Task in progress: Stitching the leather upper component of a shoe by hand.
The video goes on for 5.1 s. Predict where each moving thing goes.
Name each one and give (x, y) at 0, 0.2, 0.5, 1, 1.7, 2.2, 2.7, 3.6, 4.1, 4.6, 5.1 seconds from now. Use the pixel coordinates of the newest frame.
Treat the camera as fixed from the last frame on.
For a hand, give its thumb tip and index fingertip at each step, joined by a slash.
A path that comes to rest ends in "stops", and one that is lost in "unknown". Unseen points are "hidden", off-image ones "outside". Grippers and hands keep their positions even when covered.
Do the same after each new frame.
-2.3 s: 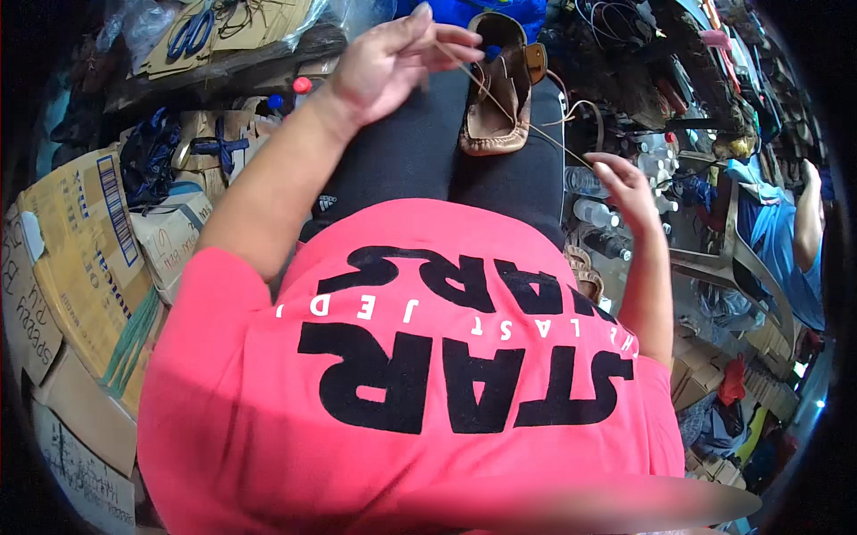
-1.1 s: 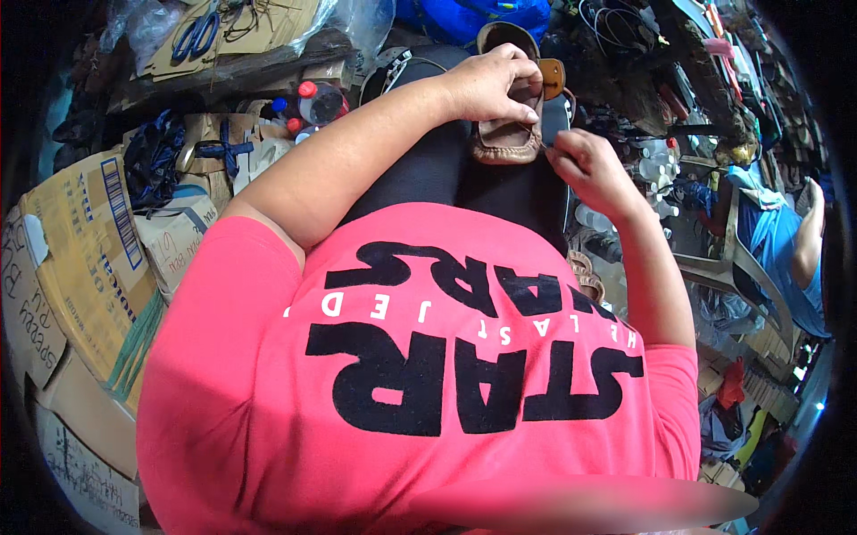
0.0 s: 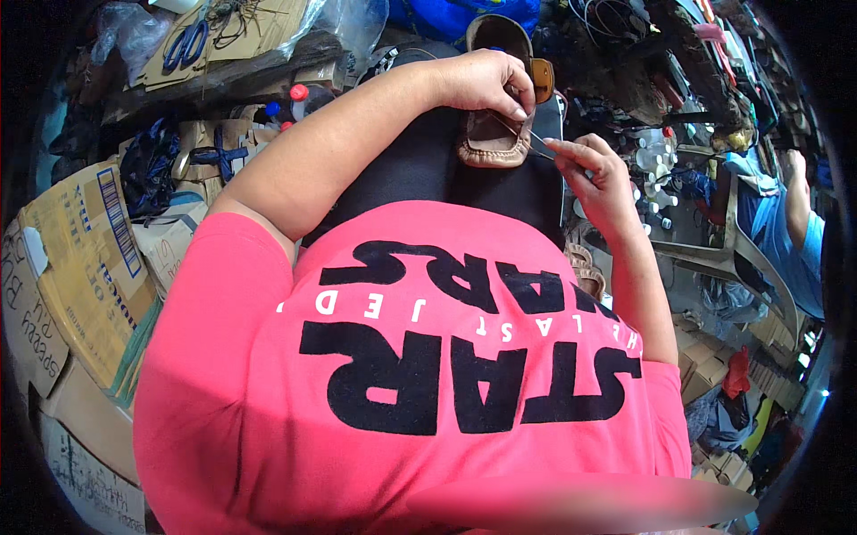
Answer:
brown leather shoe upper: (497, 110) (496, 109) (497, 110) (498, 105) (497, 93) (498, 94) (495, 93) (495, 91) (499, 92) stops
tan stitching thread: (510, 128) (509, 128) (508, 128) (536, 149) (497, 117) (497, 118) (495, 116) (496, 116) (508, 129) (516, 132) (515, 135)
metal sewing needle: (538, 138) (535, 137) (534, 137) (530, 130) (521, 130) (520, 130) (519, 130) (521, 128) (522, 128) (521, 126) hidden
metal sewing needle: hidden hidden hidden hidden hidden hidden hidden (479, 114) (507, 125) (502, 127) hidden
left hand: (520, 119)/(525, 113) (517, 120)/(524, 117) (515, 121)/(525, 121) (511, 128)/(525, 122) (455, 116)/(487, 112) (441, 122)/(475, 116) (417, 106)/(429, 100) (460, 120)/(465, 116) (478, 120)/(492, 120) (485, 132)/(499, 123) (502, 131)/(500, 125)
right hand: (562, 164)/(550, 144) (560, 162)/(547, 143) (560, 157)/(546, 141) (554, 145)/(538, 134) (543, 159)/(527, 138) (546, 164)/(526, 138) (544, 164)/(525, 137) (548, 159)/(528, 136) (552, 140)/(529, 126) (542, 147)/(526, 125) (526, 138)/(528, 131)

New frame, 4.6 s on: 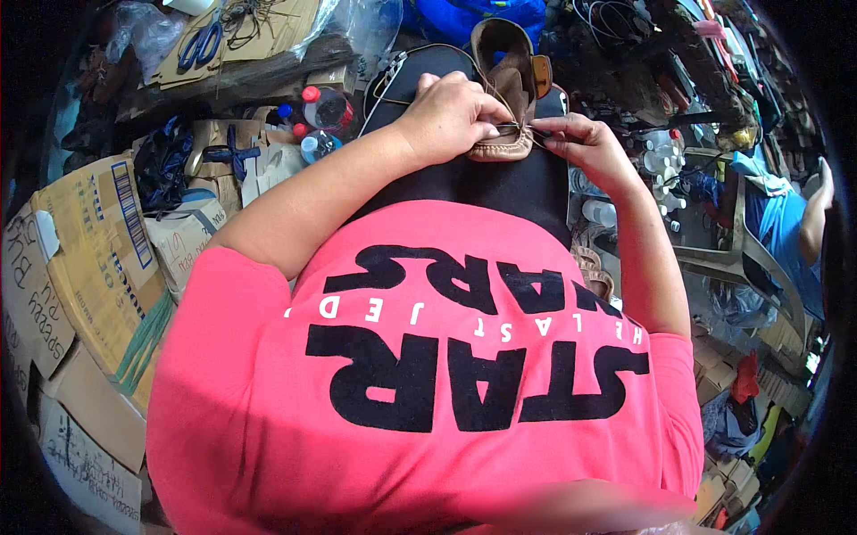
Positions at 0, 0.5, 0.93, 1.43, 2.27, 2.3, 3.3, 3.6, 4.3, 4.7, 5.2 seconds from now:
tan stitching thread: (522, 131) (522, 134) (540, 137) (545, 122) (530, 126) (520, 123) (527, 127) (524, 128) (506, 134) (527, 122) (520, 123)
left hand: (492, 131)/(506, 122) (509, 130)/(507, 124) (503, 122)/(503, 119) (500, 128)/(501, 128) (505, 158)/(501, 160) (472, 141)/(468, 141) (519, 125)/(518, 112) (515, 126)/(521, 119) (508, 121)/(523, 110) (449, 134)/(455, 112) (410, 20)/(405, 63)
right hand: (548, 146)/(532, 124) (532, 138)/(534, 131) (561, 149)/(566, 145) (572, 118)/(574, 108) (542, 129)/(537, 133) (556, 137)/(551, 137) (546, 127)/(541, 119) (542, 138)/(537, 128) (534, 136)/(527, 128) (604, 143)/(593, 138) (580, 161)/(589, 174)

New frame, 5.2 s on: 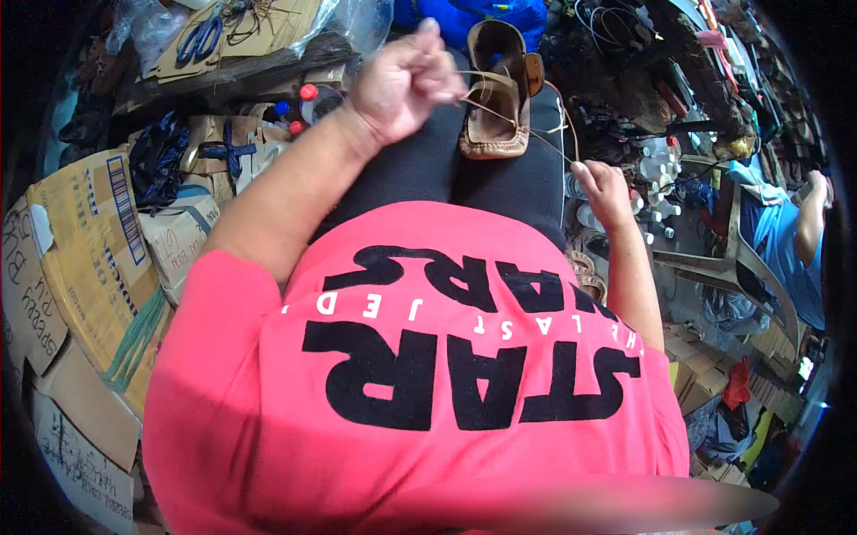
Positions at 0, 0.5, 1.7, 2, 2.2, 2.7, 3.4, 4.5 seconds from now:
tan stitching thread: (518, 126) (505, 119) (500, 117) (500, 117) (499, 117) (495, 109) (518, 123) (519, 126)
left hand: (412, 19)/(405, 62) (394, 27)/(375, 65) unknown
right hand: (577, 165)/(586, 178) (569, 165)/(551, 181) (561, 161)/(543, 166) (562, 160)/(543, 165) (562, 159)/(543, 164) (613, 166)/(588, 165) (540, 140)/(552, 141) (570, 155)/(556, 138)

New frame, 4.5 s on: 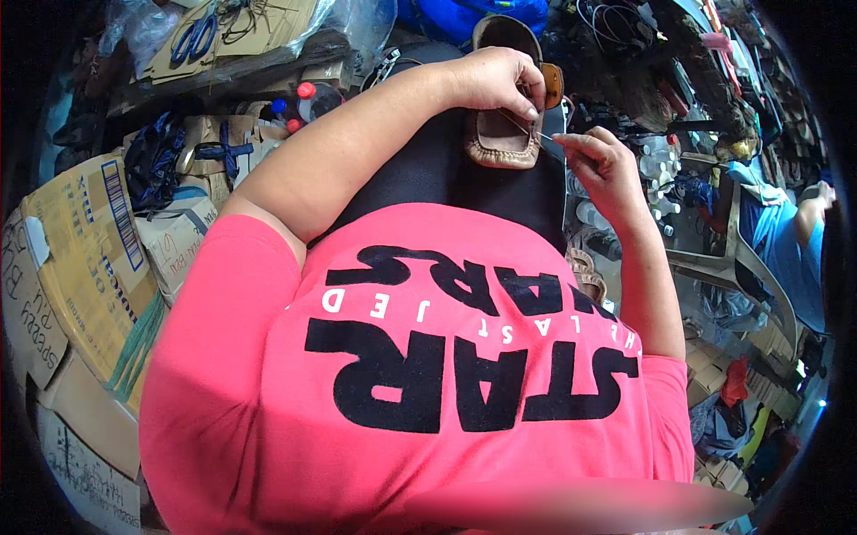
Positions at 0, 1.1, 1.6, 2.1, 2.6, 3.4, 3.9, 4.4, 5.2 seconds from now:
tan stitching thread: (521, 127) (517, 127) (502, 118) (517, 132) (525, 135) (531, 132) (549, 130) (530, 132) (517, 124)
metal sewing needle: (546, 136) (530, 126) (525, 130) (528, 129) hidden hidden hidden hidden hidden
metal sewing needle: hidden hidden (488, 119) (513, 125) hidden hidden hidden hidden hidden
left hand: (530, 119)/(531, 106) (512, 114)/(524, 101) (467, 121)/(480, 114) (488, 120)/(502, 118) (496, 123)/(508, 120) (494, 121)/(492, 115) (504, 129)/(504, 128) (472, 122)/(475, 124) (286, 104)/(282, 99)
right hand: (572, 158)/(559, 140) (541, 141)/(535, 127) (545, 157)/(534, 135) (554, 140)/(534, 128) (550, 147)/(533, 128) (546, 133)/(552, 134) (581, 116)/(583, 111) (559, 135)/(553, 130) (640, 189)/(638, 185)

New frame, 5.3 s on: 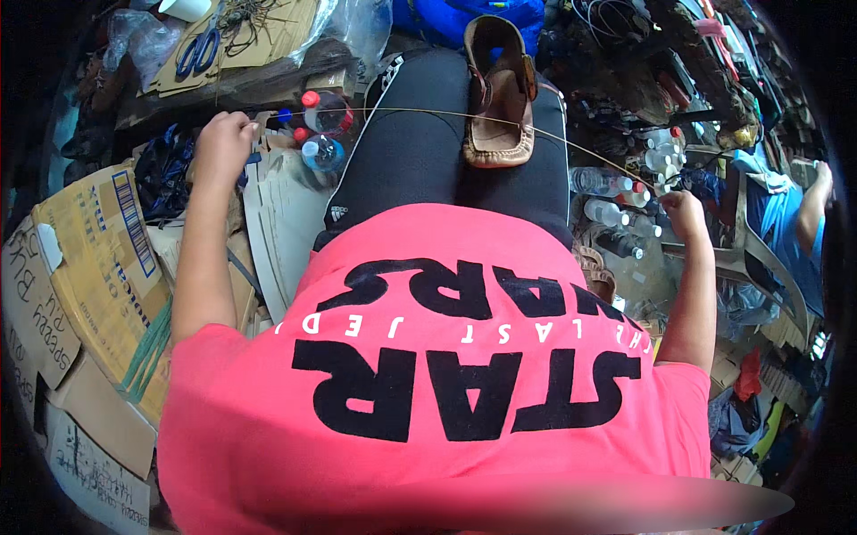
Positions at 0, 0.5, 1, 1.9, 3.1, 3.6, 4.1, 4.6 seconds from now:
tan stitching thread: (513, 124) (535, 127) (522, 127) (483, 129) (509, 120) (533, 116) (502, 116) (511, 128)
left hand: (263, 119)/(259, 114) (522, 115)/(525, 86) (519, 124)/(518, 114) (499, 126)/(514, 119) (402, 30)/(391, 73) (523, 61)/(504, 57) (520, 99)/(518, 85) (523, 102)/(524, 90)
right hand: (661, 199)/(659, 195) (554, 124)/(547, 117) (550, 133)/(544, 125) (541, 136)/(527, 133) (582, 165)/(587, 177) (622, 162)/(596, 159) (528, 139)/(543, 136) (546, 164)/(568, 178)

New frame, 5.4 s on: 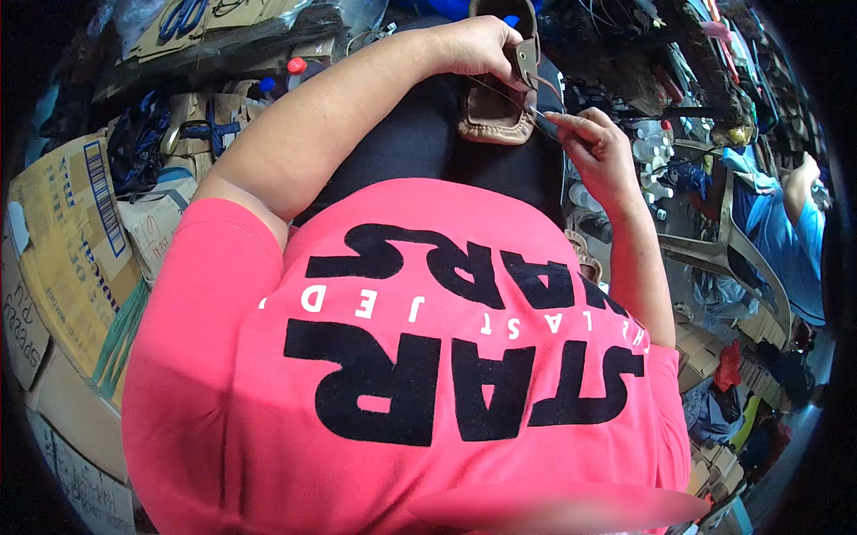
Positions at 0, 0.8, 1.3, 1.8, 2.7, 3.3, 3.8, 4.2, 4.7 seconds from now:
tan stitching thread: (506, 98) (512, 97) (498, 89) (518, 99) (513, 98) (531, 124) (544, 112) (530, 112) (530, 106)
metal sewing needle: (538, 114) (535, 105) (528, 100) (527, 100) hidden hidden hidden hidden (607, 90)
metal sewing needle: hidden hidden hidden (511, 92) (501, 95) hidden hidden hidden (460, 63)
left hand: (518, 90)/(526, 76) (519, 97)/(532, 88) (460, 60)/(476, 55) (484, 85)/(503, 84) (485, 97)/(498, 91) (503, 98)/(503, 92) (495, 99)/(499, 98) (492, 99)/(494, 98) (437, 70)/(436, 68)
right hand: (565, 138)/(549, 116) (551, 119)/(539, 104) (546, 116)/(538, 101) (551, 116)/(536, 101) (542, 118)/(530, 100) (531, 113)/(537, 111) (573, 117)/(578, 114) (551, 110)/(551, 99) (618, 96)/(611, 96)

